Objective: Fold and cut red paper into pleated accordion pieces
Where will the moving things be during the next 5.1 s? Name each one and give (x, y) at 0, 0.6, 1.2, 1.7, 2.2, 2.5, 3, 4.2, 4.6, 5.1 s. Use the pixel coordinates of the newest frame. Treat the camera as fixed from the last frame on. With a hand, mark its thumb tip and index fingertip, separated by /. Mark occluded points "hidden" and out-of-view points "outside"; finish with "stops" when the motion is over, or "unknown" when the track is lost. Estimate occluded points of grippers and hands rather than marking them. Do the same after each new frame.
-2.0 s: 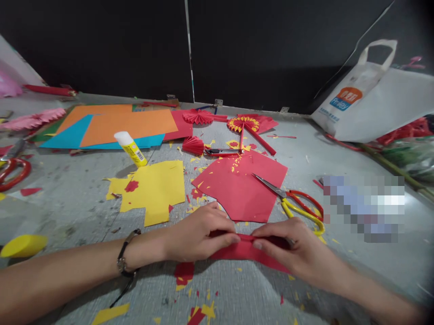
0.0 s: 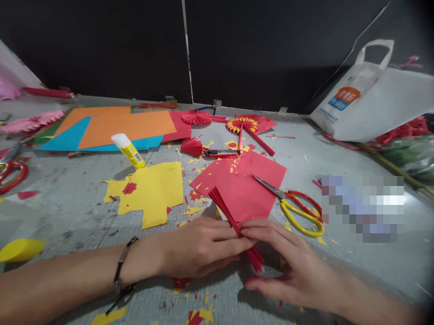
red accordion-pleated paper: (235, 227) (241, 213) (241, 224) (244, 233) (244, 230) (240, 229) (241, 224) (244, 231) stops
left hand: (237, 258)/(253, 250) (225, 219)/(237, 209) (227, 225)/(226, 232) (227, 234)/(238, 236) (227, 233)/(236, 236) (228, 229)/(235, 232) (231, 229)/(233, 226) (231, 226)/(231, 229) (234, 227)/(225, 229) (231, 230)/(226, 234)
right hand: (250, 279)/(245, 237) (275, 217)/(257, 208) (262, 230)/(250, 229) (265, 233)/(251, 231) (265, 232)/(251, 233) (257, 239)/(246, 235) (264, 230)/(251, 224) (258, 230)/(251, 230) (261, 226)/(256, 231) (261, 231)/(254, 235)

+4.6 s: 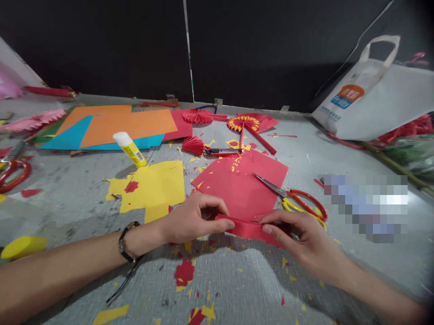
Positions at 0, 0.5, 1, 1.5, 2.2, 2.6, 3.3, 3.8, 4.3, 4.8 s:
red accordion-pleated paper: (247, 228) (247, 232) (246, 235) (247, 234) (244, 245) (250, 230) (246, 220) (246, 218) (229, 220) (242, 211)
left hand: (235, 225)/(227, 227) (233, 229)/(228, 232) (235, 232)/(233, 238) (233, 231)/(230, 236) (239, 244)/(227, 254) (238, 232)/(228, 239) (229, 219)/(243, 214) (228, 235)/(250, 238) (232, 242)/(239, 246) (226, 214)/(227, 216)
right hand: (263, 225)/(258, 229) (262, 229)/(255, 234) (257, 234)/(250, 233) (259, 228)/(251, 235) (253, 243)/(243, 251) (266, 223)/(259, 232) (282, 215)/(263, 206) (277, 208)/(269, 197) (249, 266)/(244, 249) (272, 229)/(259, 226)

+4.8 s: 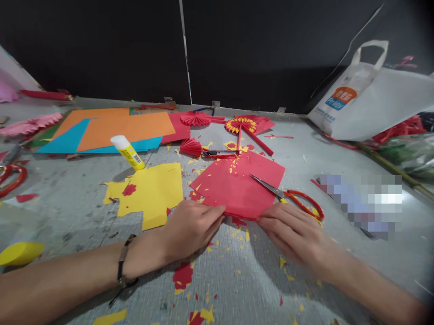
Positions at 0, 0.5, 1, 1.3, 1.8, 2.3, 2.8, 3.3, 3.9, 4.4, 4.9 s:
red accordion-pleated paper: (239, 212) (241, 230) (240, 235) (238, 236) (242, 239) (241, 237) (239, 234) (241, 234) (241, 235) (242, 234) (243, 230)
left hand: (224, 216)/(225, 218) (230, 234)/(221, 240) (232, 244)/(227, 244) (233, 246)/(226, 245) (231, 241)/(232, 245) (226, 237)/(234, 237) (234, 248)/(230, 235) (233, 238)/(237, 234) (231, 234)/(240, 234) (238, 234)/(233, 242) (236, 233)/(231, 245)
right hand: (269, 229)/(257, 226) (264, 238)/(254, 235) (258, 245)/(246, 241) (254, 248)/(242, 242) (263, 242)/(243, 238) (257, 241)/(242, 239) (260, 241)/(246, 237) (256, 238)/(248, 237) (253, 238)/(251, 238) (246, 236)/(244, 235) (251, 233)/(249, 234)

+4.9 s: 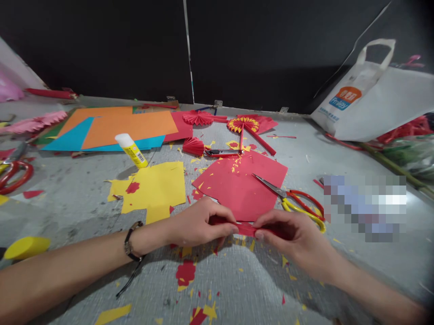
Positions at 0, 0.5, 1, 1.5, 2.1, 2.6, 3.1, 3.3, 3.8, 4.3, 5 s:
red accordion-pleated paper: (245, 229) (247, 224) (248, 224) (246, 232) (247, 223) (248, 232) (249, 231) (248, 231) (249, 231) (252, 238) (292, 186)
left hand: (239, 232)/(233, 243) (237, 228)/(234, 235) (238, 229)/(236, 234) (241, 235)/(237, 242) (237, 222)/(227, 237) (244, 244)/(239, 255) (249, 239)/(243, 258) (251, 237)/(238, 258) (248, 237)/(230, 258) (249, 240)/(235, 265) (239, 220)/(233, 235)
right hand: (254, 232)/(252, 233) (262, 225)/(260, 223) (259, 227)/(254, 234) (251, 236)/(243, 238) (269, 223)/(253, 220) (265, 230)/(254, 226) (262, 232)/(252, 226) (264, 229)/(251, 225) (256, 237)/(248, 215) (261, 235)/(248, 220) (322, 180)/(310, 178)

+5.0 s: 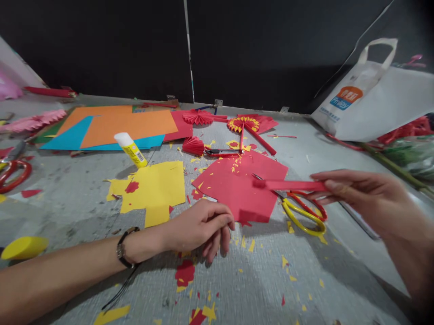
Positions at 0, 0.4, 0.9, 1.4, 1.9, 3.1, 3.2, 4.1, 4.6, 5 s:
red accordion-pleated paper: (292, 186) (252, 214) (249, 210) (244, 217) (247, 224) (253, 228) (253, 228) (242, 219) (248, 232) (245, 240)
left hand: (238, 220)/(233, 236) (245, 230)/(236, 225) (240, 216)/(230, 229) (241, 224)/(233, 228) (241, 222)/(236, 225) (240, 235)/(225, 261) (240, 236)/(224, 262) (236, 208)/(230, 207) (240, 245)/(240, 222) (241, 243)/(238, 244)
right hand: (323, 180)/(310, 179) (286, 205)/(276, 202) (283, 209)/(271, 204) (267, 219)/(262, 222) (259, 233)/(257, 242) (264, 234)/(259, 213) (264, 232)/(259, 216) (262, 231)/(256, 242) (255, 231)/(254, 242) (250, 251)/(250, 252)

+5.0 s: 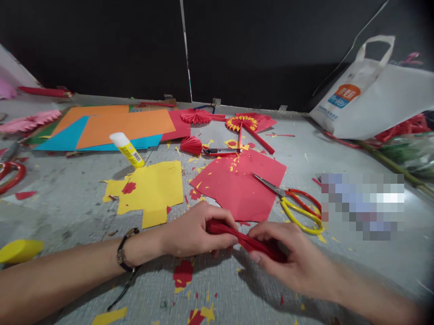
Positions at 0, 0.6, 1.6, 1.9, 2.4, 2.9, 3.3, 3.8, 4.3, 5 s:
red accordion-pleated paper: (244, 240) (252, 238) (244, 247) (245, 224) (240, 213) (231, 215) (233, 220) (236, 229) (239, 221) (241, 218)
left hand: (240, 243)/(237, 244) (242, 237)/(232, 249) (241, 252)/(234, 257) (234, 231)/(236, 239) (228, 212)/(230, 219) (241, 228)/(237, 199) (242, 226)/(237, 236) (242, 229)/(233, 235) (242, 229)/(231, 233) (240, 227)/(230, 229)
right hand: (249, 251)/(249, 251) (269, 238)/(278, 257) (253, 249)/(247, 254) (267, 223)/(262, 226) (267, 222)/(261, 208) (249, 246)/(245, 236) (246, 247)/(242, 237) (249, 247)/(244, 246) (257, 227)/(259, 236) (263, 223)/(263, 232)

